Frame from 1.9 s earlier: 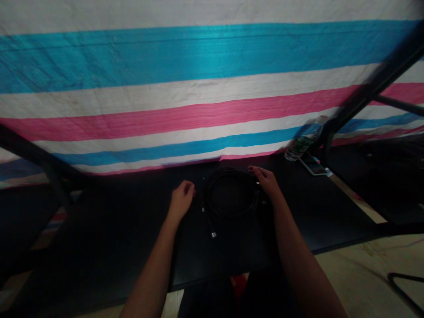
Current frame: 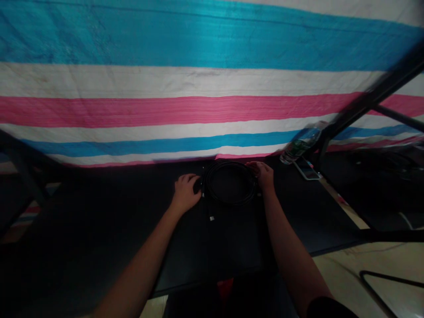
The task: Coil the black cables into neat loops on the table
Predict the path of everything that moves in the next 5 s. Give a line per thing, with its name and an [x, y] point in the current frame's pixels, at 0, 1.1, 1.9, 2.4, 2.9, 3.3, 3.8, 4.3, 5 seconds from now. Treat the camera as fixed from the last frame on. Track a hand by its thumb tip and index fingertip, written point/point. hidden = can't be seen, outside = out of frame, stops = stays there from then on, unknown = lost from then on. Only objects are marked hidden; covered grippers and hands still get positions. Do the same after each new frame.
right hand: [257, 163]/[252, 164] [252, 164]/[247, 165] [252, 163]/[246, 165] [252, 163]/[247, 165] [249, 163]/[243, 164] stops

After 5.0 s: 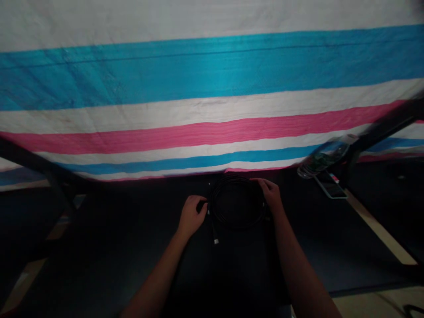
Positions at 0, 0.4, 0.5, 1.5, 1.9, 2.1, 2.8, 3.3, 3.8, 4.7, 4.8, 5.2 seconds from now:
black cable with silver plugs: [238, 203] [238, 203] [238, 203] [238, 207] [244, 207] [244, 208] [252, 207] [333, 222] [261, 226] [199, 233] [197, 232] [185, 230]
stack of coiled black cables: [238, 206] [238, 206] [238, 206] [238, 206] [243, 210] [242, 210] [241, 213] [242, 213] [251, 220] [250, 236] stops
left hand: [204, 202]/[207, 200] [203, 194]/[203, 189] [200, 193]/[201, 187] [208, 201]/[208, 203] [214, 204]/[213, 206] [213, 203]/[213, 204] [211, 202]/[214, 208] [218, 211]/[218, 205] [216, 204]/[221, 206] [192, 200]/[191, 209] [190, 197]/[192, 207] [181, 199]/[183, 203]
right hand: [258, 179]/[251, 179] [254, 180]/[248, 179] [250, 182]/[246, 180] [247, 192]/[245, 180] [255, 187]/[250, 181] [255, 185]/[252, 182] [268, 182]/[265, 184] [301, 179]/[291, 187] [250, 187]/[250, 194] [210, 199]/[209, 203] [209, 198]/[206, 201] [208, 208]/[206, 210]

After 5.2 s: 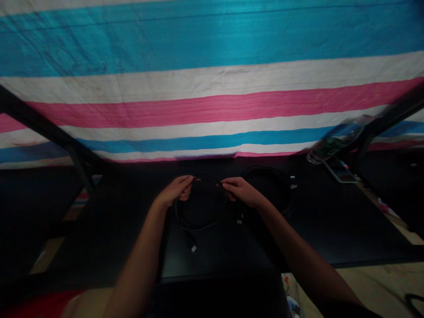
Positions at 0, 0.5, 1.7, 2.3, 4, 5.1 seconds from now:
black cable with silver plugs: [201, 203] [204, 203] [205, 204] [189, 210] [186, 208] [183, 203]
left hand: [195, 177]/[197, 182] [196, 174]/[196, 181] [195, 180]/[196, 172] [186, 184]/[189, 182] [183, 183]/[180, 187] [184, 182]/[181, 185]
right hand: [222, 185]/[219, 189] [229, 187]/[224, 189] [236, 177]/[232, 175] [272, 185]/[269, 186] [303, 211]/[301, 211] [285, 200]/[269, 194]

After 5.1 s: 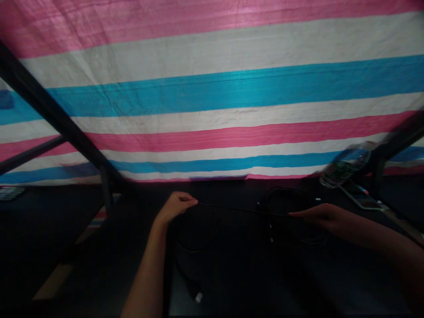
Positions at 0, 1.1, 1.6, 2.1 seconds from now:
black cable with silver plugs: [199, 223] [210, 224] [204, 217] [212, 227]
right hand: [305, 225]/[287, 218] [234, 205]/[223, 201] [286, 207]/[279, 206] [257, 212]/[245, 209]

